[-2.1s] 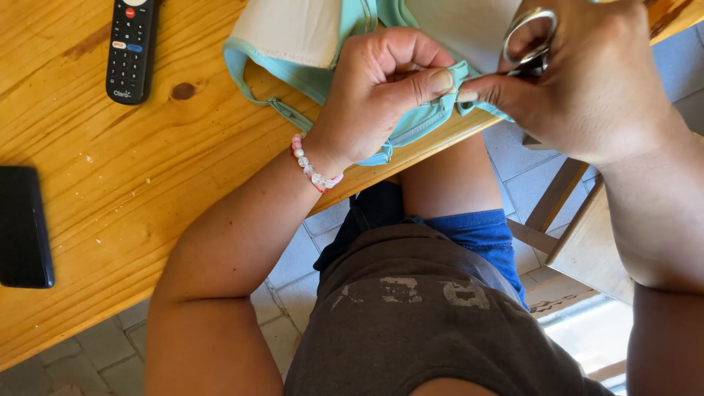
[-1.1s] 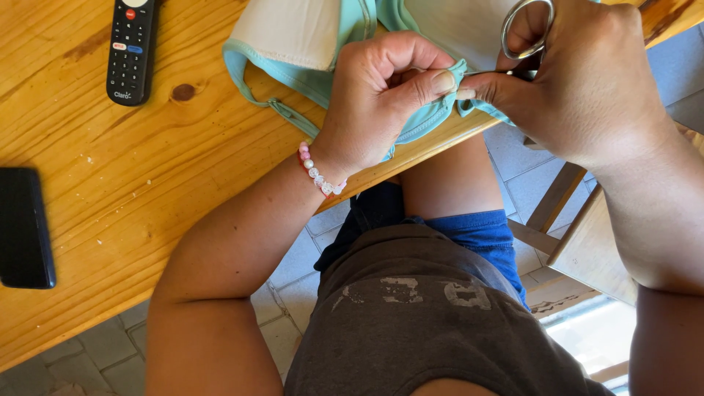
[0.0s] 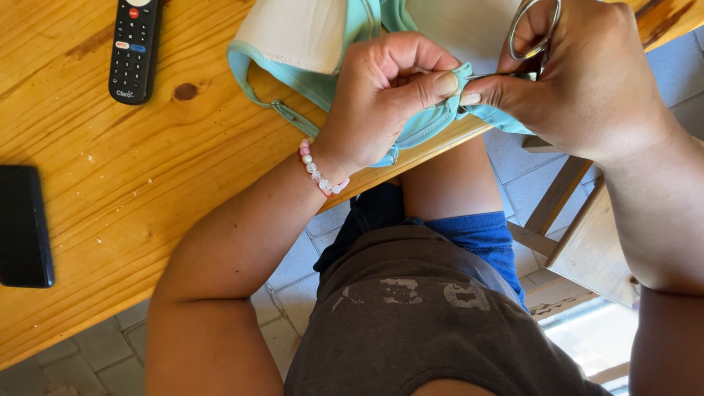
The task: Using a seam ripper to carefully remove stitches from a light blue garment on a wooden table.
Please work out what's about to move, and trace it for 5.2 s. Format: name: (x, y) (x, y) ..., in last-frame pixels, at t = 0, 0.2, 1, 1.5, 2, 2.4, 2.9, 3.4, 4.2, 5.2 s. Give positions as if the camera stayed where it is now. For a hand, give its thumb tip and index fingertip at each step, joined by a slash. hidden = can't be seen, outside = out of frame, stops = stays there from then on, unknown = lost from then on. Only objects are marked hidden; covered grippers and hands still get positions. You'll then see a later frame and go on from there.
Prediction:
light blue bra with white cups: (361, 42) (362, 40) (363, 42) (362, 41) (366, 42) (366, 43) (367, 44) (365, 41) (367, 36) (370, 28)
metal scissors: (535, 68) (536, 66) (533, 68) (556, 63) (546, 65) (549, 60) (538, 64) (521, 54) (528, 15) (554, 38)
left hand: (457, 81)/(455, 79) (458, 77)/(457, 75) (458, 79)/(459, 82) (461, 78)/(458, 75) (461, 71)/(463, 77) (464, 78)/(457, 81) (448, 64)/(456, 59) (452, 64)/(437, 81) (447, 70)/(437, 82) (438, 54)/(443, 58)
right hand: (461, 95)/(518, 70) (461, 91)/(517, 68) (459, 98)/(513, 77) (469, 87)/(505, 36) (461, 78)/(474, 61) (461, 80)/(487, 66) (456, 59)/(479, 55) (473, 60)/(470, 53) (456, 47)/(500, 25) (481, 37)/(531, 42)

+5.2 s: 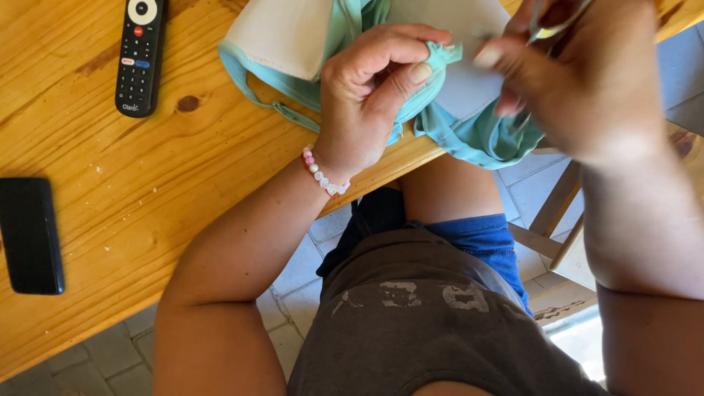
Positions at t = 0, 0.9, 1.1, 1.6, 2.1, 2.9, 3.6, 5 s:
metal scissors: (539, 42) (495, 70) (497, 70) (494, 70) (501, 56) (521, 63) (506, 35) (512, 53)
left hand: (424, 61)/(430, 65) (425, 61)/(430, 65) (425, 61)/(430, 65) (426, 63)/(432, 67) (435, 69)/(435, 74) (444, 69)/(437, 83) (429, 58)/(430, 72) (427, 65)/(436, 63)
right hand: (469, 43)/(517, 46) (437, 73)/(472, 75) (438, 71)/(471, 79) (438, 74)/(468, 84) (453, 62)/(479, 72) (466, 65)/(472, 64) (435, 45)/(488, 38) (428, 65)/(505, 44)

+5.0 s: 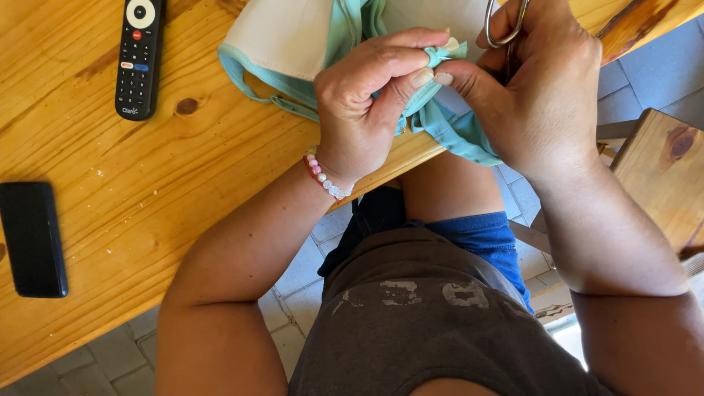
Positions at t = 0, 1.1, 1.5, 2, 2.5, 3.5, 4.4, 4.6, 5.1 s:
metal scissors: (508, 53) (512, 58) (508, 62) (521, 60) (513, 79) (508, 54) (510, 60) (511, 61) (505, 63)
left hand: (424, 65)/(432, 63) (425, 72)/(435, 67) (435, 77)/(441, 73) (426, 66)/(434, 70) (435, 67)/(437, 76) (427, 68)/(435, 79) (424, 67)/(433, 70) (425, 66)/(437, 70) (433, 70)/(436, 77)
right hand: (425, 66)/(502, 43) (430, 74)/(509, 45) (441, 78)/(505, 46) (444, 68)/(500, 35) (466, 52)/(497, 31) (447, 36)/(484, 46) (440, 70)/(504, 41) (445, 71)/(504, 40) (429, 67)/(504, 44)

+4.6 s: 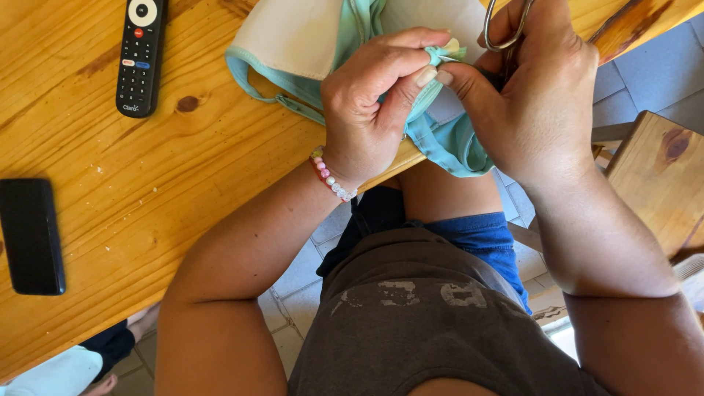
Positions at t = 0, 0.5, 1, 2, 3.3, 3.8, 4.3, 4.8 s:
metal scissors: (507, 59) (502, 62) (510, 50) (522, 49) (507, 64) (505, 64) (486, 72) (530, 59)
left hand: (423, 63)/(435, 67) (431, 67)/(434, 75) (426, 62)/(430, 72) (437, 68)/(432, 83) (428, 65)/(431, 73) (430, 65)/(431, 77) (433, 73)/(434, 82) (432, 60)/(438, 59)
right hand: (442, 69)/(501, 40) (427, 66)/(500, 43) (443, 60)/(495, 43) (457, 62)/(510, 10) (442, 71)/(504, 40) (436, 71)/(501, 41) (441, 90)/(468, 61) (442, 51)/(481, 32)

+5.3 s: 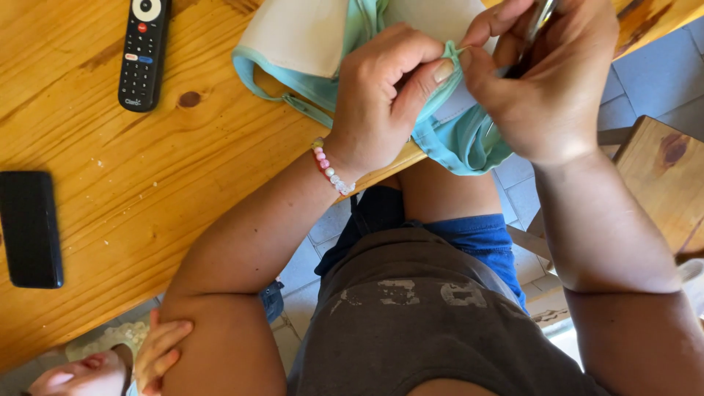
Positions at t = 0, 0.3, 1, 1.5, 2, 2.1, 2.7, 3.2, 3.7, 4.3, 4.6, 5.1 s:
metal scissors: (521, 62) (520, 41) (546, 48) (520, 69) (517, 68) (511, 67) (547, 55) (527, 61) (521, 48) (520, 74) (515, 73) (506, 72)
left hand: (446, 59)/(437, 75) (446, 63)/(441, 75) (436, 58)/(436, 66) (440, 62)/(442, 70) (440, 65)/(438, 75) (441, 66)/(439, 80) (441, 65)/(445, 69) (449, 65)/(435, 80) (446, 73)/(439, 91) (438, 62)/(437, 70) (438, 65)/(439, 69) (437, 68)/(448, 66)
right hand: (470, 46)/(481, 42) (456, 54)/(478, 38) (487, 55)/(528, 10) (453, 67)/(516, 42) (449, 68)/(513, 40) (450, 71)/(508, 45) (452, 55)/(499, 37) (460, 57)/(507, 23) (452, 58)/(507, 19) (454, 74)/(522, 42) (454, 72)/(513, 42) (446, 80)/(501, 48)

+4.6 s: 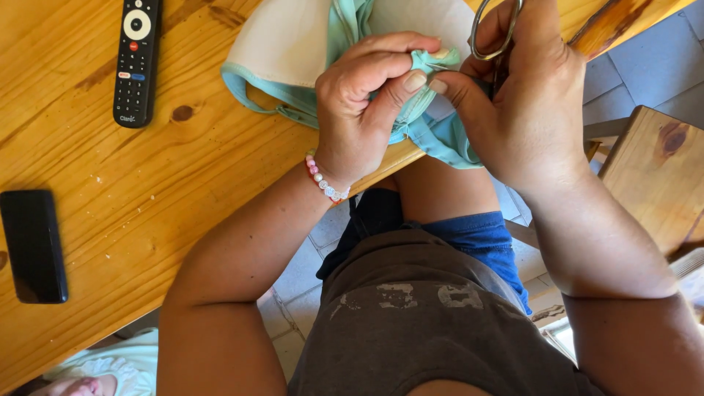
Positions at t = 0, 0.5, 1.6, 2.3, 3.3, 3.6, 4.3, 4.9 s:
light blue bra with white cups: (348, 42) (349, 44) (353, 48) stops
metal scissors: (497, 73) (489, 72) (503, 81) (497, 58) (508, 63) (495, 48) (509, 84) (508, 83)
left hand: (418, 70)/(421, 73) (418, 73)/(429, 69) (436, 77)/(433, 75) (432, 80)/(433, 92) (430, 83)/(429, 92) (440, 91)/(456, 74) (430, 83)/(438, 84) (431, 82)/(438, 89)
right hand: (438, 74)/(493, 43) (431, 82)/(483, 49) (458, 70)/(496, 31) (439, 66)/(481, 31) (439, 65)/(494, 25) (445, 79)/(471, 30) (434, 79)/(513, 29) (437, 83)/(508, 36)

